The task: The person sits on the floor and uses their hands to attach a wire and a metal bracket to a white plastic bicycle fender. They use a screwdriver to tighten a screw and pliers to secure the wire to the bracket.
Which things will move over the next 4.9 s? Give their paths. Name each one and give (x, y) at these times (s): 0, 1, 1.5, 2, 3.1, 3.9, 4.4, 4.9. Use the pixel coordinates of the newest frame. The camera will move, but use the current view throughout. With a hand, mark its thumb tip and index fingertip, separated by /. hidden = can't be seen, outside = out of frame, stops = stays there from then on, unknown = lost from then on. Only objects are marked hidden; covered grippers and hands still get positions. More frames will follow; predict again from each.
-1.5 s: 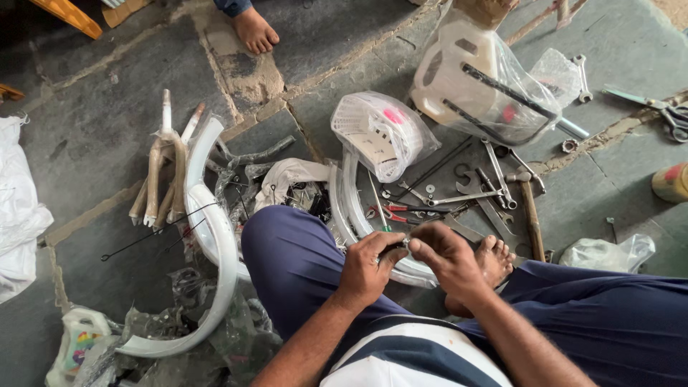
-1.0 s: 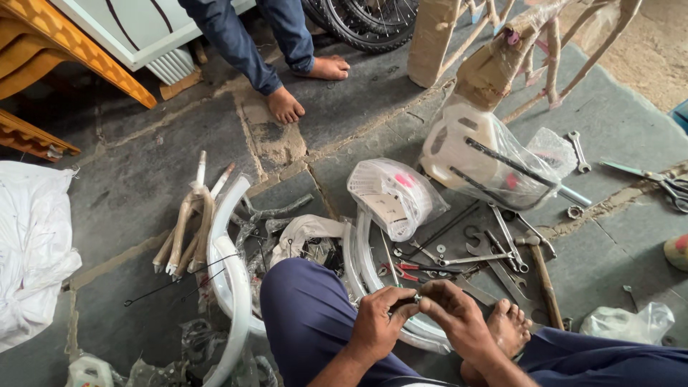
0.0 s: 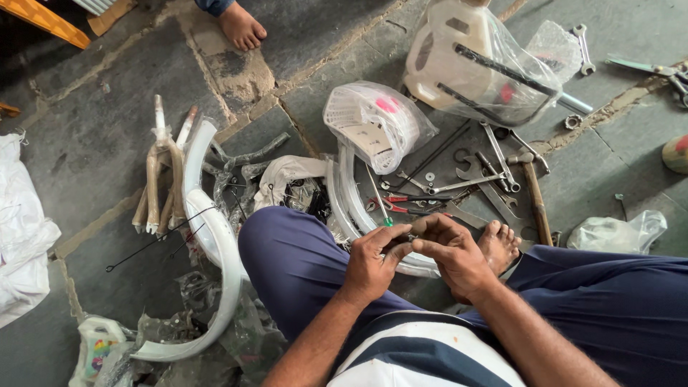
small metal bracket with screw: (411, 236) (408, 244) (409, 245) (410, 251) (408, 248) (392, 174) (382, 181) (375, 183)
left hand: (413, 245)/(409, 226) (411, 251)/(412, 236) (412, 253)/(412, 238) (412, 255)/(412, 242) (409, 254)/(411, 238) (393, 182)/(392, 173) (376, 180)/(379, 180) (377, 189)/(377, 175)
right hand: (420, 244)/(418, 231) (413, 246)/(410, 258) (417, 246)/(411, 248) (420, 253)/(415, 242) (423, 246)/(412, 248) (433, 182)/(435, 180) (460, 175)/(454, 166) (453, 179)/(455, 179)

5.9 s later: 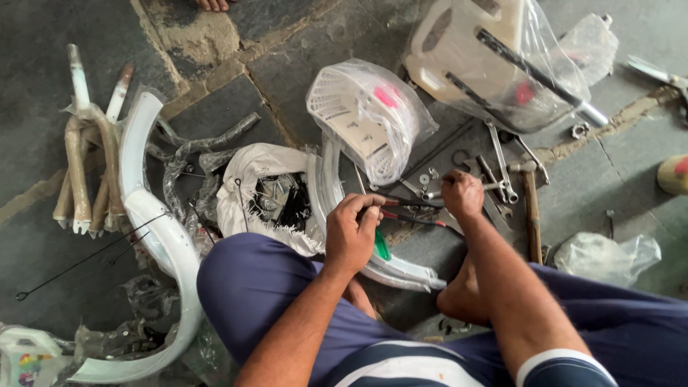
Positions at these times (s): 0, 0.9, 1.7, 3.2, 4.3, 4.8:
white plastic bicycle fender: (333, 193) (333, 193) (333, 193) (399, 185) (412, 173) (431, 184)
small metal bracket with screw: (378, 207) (404, 193) (436, 230) hidden hidden hidden
left hand: (373, 207)/(380, 202) (404, 201)/(410, 192) (432, 239)/(432, 229) (370, 213)/(382, 203) (429, 231)/(431, 215) (454, 236)/(450, 222)
right hand: (443, 179)/(444, 177) (412, 199)/(409, 194) (440, 236)/(444, 224) (402, 276)/(441, 229) (446, 268)/(460, 242) (417, 258)/(446, 233)

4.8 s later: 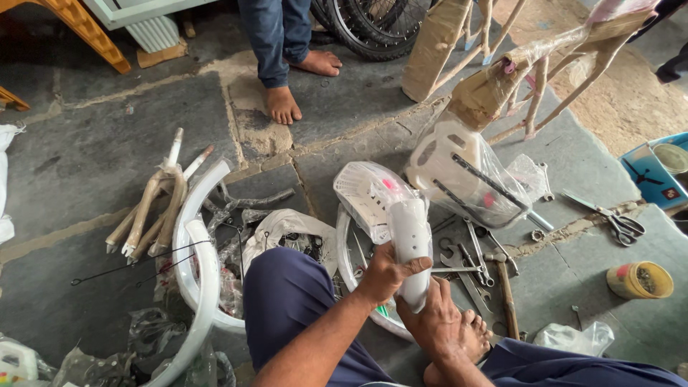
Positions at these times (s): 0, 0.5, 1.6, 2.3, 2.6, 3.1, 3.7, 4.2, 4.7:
white plastic bicycle fender: (412, 247) (407, 254) (421, 253) (424, 252) (422, 251) (430, 264) (428, 274) (431, 287) (430, 290)
small metal bracket with screw: hidden hidden (422, 261) (425, 259) (425, 259) (433, 267) (432, 277) (437, 300) (436, 300)
left hand: (428, 261)/(426, 255) (424, 264)/(421, 255) (435, 279)/(434, 263) (439, 277)/(438, 265) (440, 275)/(439, 262) (418, 274)/(425, 253) (400, 244)/(419, 247) (426, 288)/(437, 282) (427, 286)/(438, 284)
right hand: (399, 300)/(424, 278) (437, 270)/(441, 259) (427, 261)/(428, 255) (430, 252)/(449, 236) (427, 253)/(427, 236) (435, 263)/(435, 249) (435, 271)/(435, 258) (438, 296)/(440, 284) (440, 298)/(441, 280)

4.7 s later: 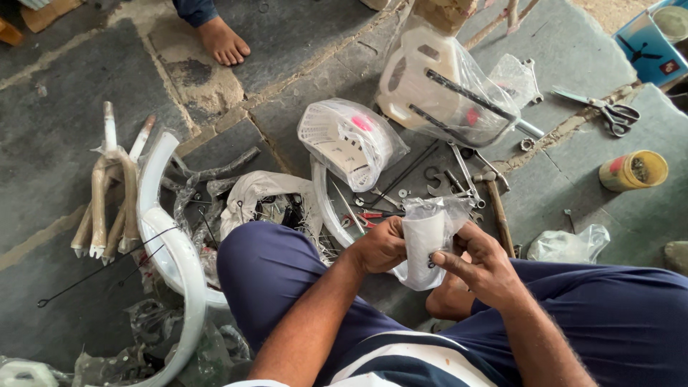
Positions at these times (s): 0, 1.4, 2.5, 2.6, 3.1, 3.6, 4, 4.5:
white plastic bicycle fender: (425, 243) (438, 228) stops
small metal bracket with screw: (432, 260) (444, 246) (447, 242) (448, 239) (445, 240) (447, 241) stops
left hand: (421, 244)/(432, 240) (438, 251)/(446, 234) (441, 251)/(445, 235) (440, 248)/(445, 234) (439, 247)/(443, 233) (445, 251)/(448, 235) stops
right hand: (435, 258)/(434, 237) (443, 248)/(450, 229) (449, 239)/(470, 227) (452, 237)/(460, 231) (449, 239)/(457, 229) (452, 244)/(458, 241) (444, 240)/(456, 236) (455, 245)/(459, 233)

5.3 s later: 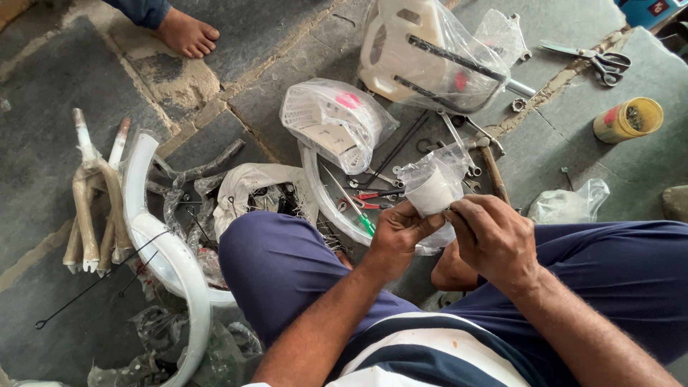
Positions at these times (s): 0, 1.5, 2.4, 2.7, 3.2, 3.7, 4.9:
white plastic bicycle fender: (433, 196) (435, 196) (437, 199) (435, 196) (438, 197) (436, 197) (391, 189)
left hand: (437, 218)/(444, 209) (438, 221)/(444, 208) (444, 228)/(447, 211) (441, 223)/(444, 208) (440, 226)/(445, 208) (441, 226)/(446, 208) (388, 197)/(391, 180)
right hand: (447, 215)/(455, 204) (454, 220)/(453, 205) (451, 217)/(459, 213) (449, 215)/(459, 213) (449, 214)/(461, 215) (448, 209)/(462, 212) (456, 157)/(473, 167)

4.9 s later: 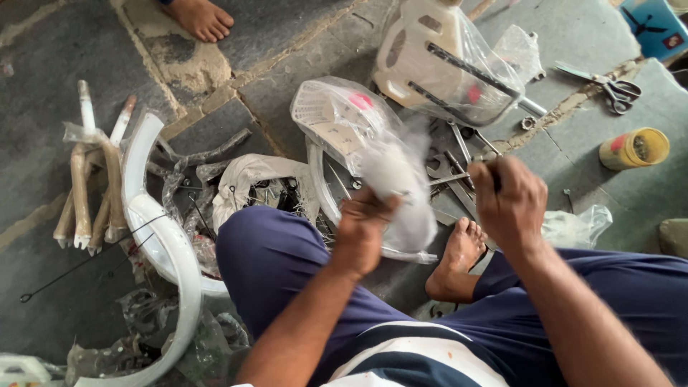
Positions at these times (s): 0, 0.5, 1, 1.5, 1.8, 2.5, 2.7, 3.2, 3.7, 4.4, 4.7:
white plastic bicycle fender: (400, 193) (297, 183) (287, 184) (293, 182) (297, 190) (312, 198) (311, 198) (303, 192) (304, 191) (303, 186) (294, 177)
small metal bracket with screw: hidden (289, 186) (282, 184) (292, 176) (296, 181) (311, 186) (309, 185) (305, 182) (303, 181) (305, 180) (297, 177)
black wire fender stay: (407, 148) (407, 148) (407, 148) (379, 186) (399, 170) (335, 206) (332, 189) (322, 175) (322, 177) (321, 177) (319, 169)
white basket in plastic wrap: (342, 118) (342, 118) (342, 118) (337, 99) (279, 142) stops
left hand: (397, 202)/(400, 185) (267, 176)/(280, 161) (261, 178)/(273, 167) (276, 169)/(287, 164) (277, 171)/(290, 166) (287, 171)/(301, 167) (288, 172)/(303, 169) (312, 197)/(302, 173) (307, 195)/(302, 176) (310, 193)/(303, 179) (304, 192)/(295, 176)
right hand: (465, 167)/(481, 178) (394, 197)/(389, 195) (376, 199)/(371, 193) (391, 189)/(382, 182) (414, 170)/(412, 164) (350, 213)/(345, 209) (348, 195)/(346, 192) (344, 184)/(339, 178) (342, 184)/(338, 179) (340, 185)/(336, 177) (394, 140)/(393, 133)

